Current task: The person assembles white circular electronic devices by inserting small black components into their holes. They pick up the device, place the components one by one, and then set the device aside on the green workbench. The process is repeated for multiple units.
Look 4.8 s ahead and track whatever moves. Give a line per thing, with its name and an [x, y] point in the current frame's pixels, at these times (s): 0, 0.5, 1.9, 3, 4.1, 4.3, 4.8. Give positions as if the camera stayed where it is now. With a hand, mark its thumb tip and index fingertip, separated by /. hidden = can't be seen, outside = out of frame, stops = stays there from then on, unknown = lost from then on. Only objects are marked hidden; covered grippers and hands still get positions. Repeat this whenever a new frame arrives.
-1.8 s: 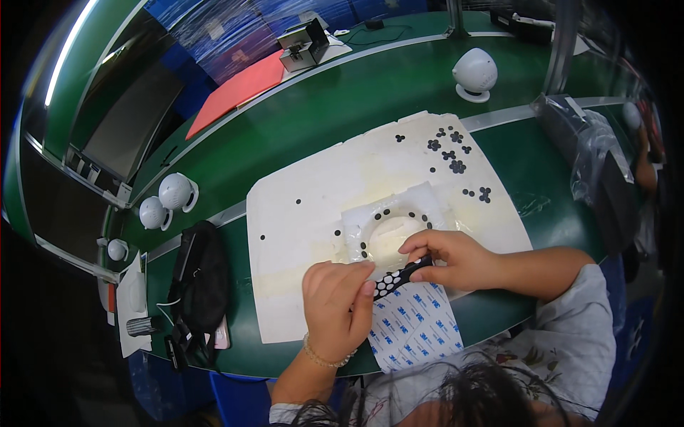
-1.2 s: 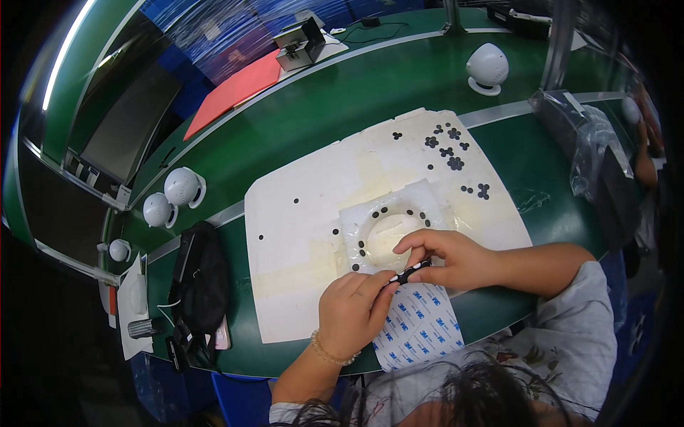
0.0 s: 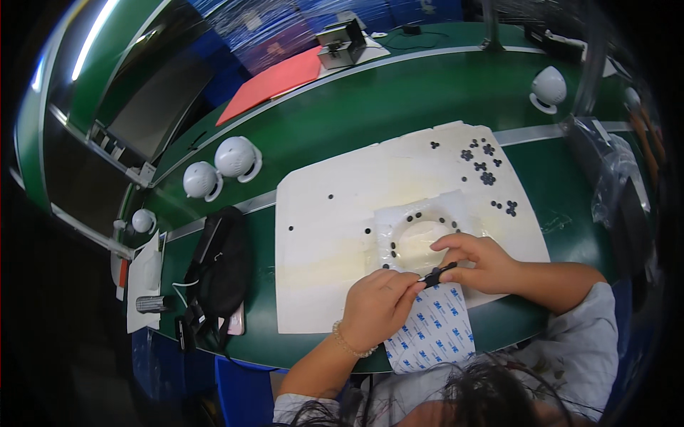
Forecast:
black adhesive pad strip: [435, 276] [434, 277] [398, 302] [426, 305] [423, 298] [439, 295] [438, 302]
white round device with ring base: [237, 158] [237, 158] [276, 138] [425, 235] [430, 233] [432, 237] [434, 241]
left hand: [419, 286]/[416, 281] [421, 287]/[418, 279] [378, 311]/[377, 308] [403, 315]/[401, 309] [407, 309]/[407, 300] [412, 307]/[413, 300] [409, 315]/[410, 307]
right hand: [445, 281]/[432, 247] [449, 287]/[436, 251] [281, 181]/[285, 159] [458, 286]/[456, 264] [450, 314]/[432, 305] [459, 217]/[449, 162] [457, 215]/[441, 161]

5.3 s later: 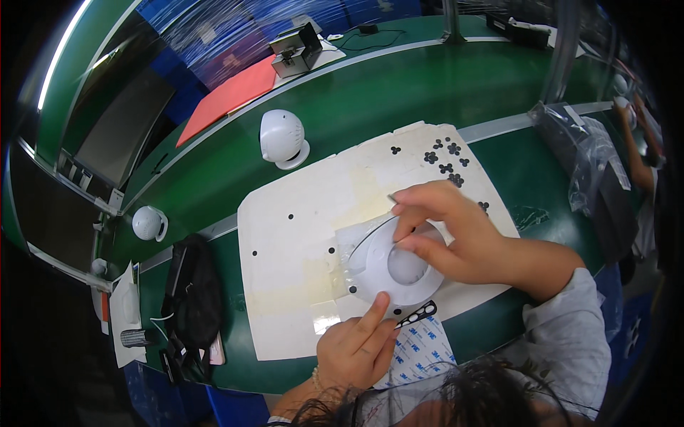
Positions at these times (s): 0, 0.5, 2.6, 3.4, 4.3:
white round device with ring base: [399, 263] [391, 267] [403, 255] [408, 254] [369, 99]
left hand: [389, 332]/[388, 323] [391, 331]/[389, 322] [393, 328]/[389, 325] [391, 326]/[389, 321] [395, 320]/[394, 310]
right hand: [412, 240]/[390, 199] [399, 258]/[368, 230] [436, 311]/[434, 309] [443, 267]/[443, 260] [377, 137]/[370, 129]

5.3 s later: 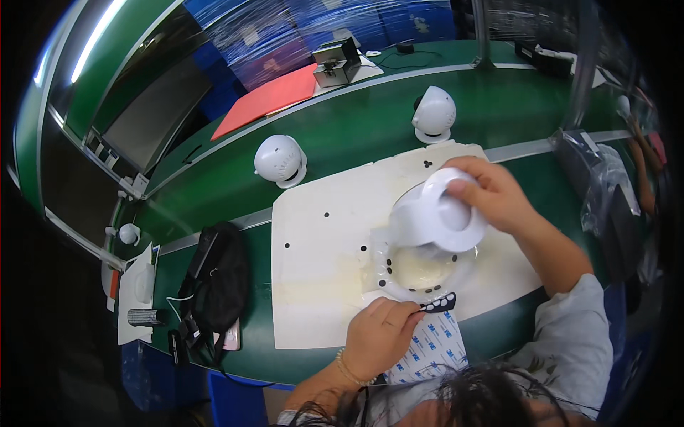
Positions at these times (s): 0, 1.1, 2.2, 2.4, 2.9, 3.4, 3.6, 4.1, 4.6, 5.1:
black adhesive pad strip: [437, 304] [431, 319] [418, 320] [418, 322] [434, 315] stops
white round device with ring base: [436, 212] [425, 251] [425, 251] [425, 251] [426, 252] [427, 255] [425, 254] [418, 259] stops
small black round pad: hidden hidden [425, 346] [424, 335] [435, 227] [434, 233] hidden hidden hidden [437, 225]
small black round pad: hidden hidden hidden hidden [428, 187] hidden hidden hidden hidden [431, 290]
left hand: [419, 315]/[416, 308] [409, 323]/[404, 321] [412, 329]/[408, 326] [412, 328]/[409, 324] [413, 326]/[412, 317] [415, 330]/[409, 323] [416, 329]/[410, 321] [414, 331]/[412, 322] [413, 328]/[411, 319] [410, 325]/[408, 318]
right hand: [451, 183]/[442, 173] [451, 321]/[444, 310] [445, 334]/[427, 339] [447, 336]/[422, 338] [449, 222]/[437, 165] [448, 232]/[433, 183] [450, 233]/[435, 207] [418, 248]/[405, 205] [423, 258]/[407, 234] [437, 290]/[436, 285]

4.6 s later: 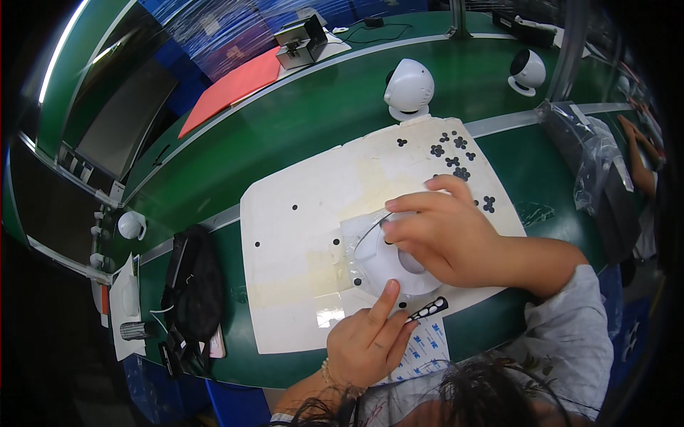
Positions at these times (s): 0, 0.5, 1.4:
right hand: [409, 251]/[389, 227] [427, 286]/[426, 279] [435, 322]/[429, 320]

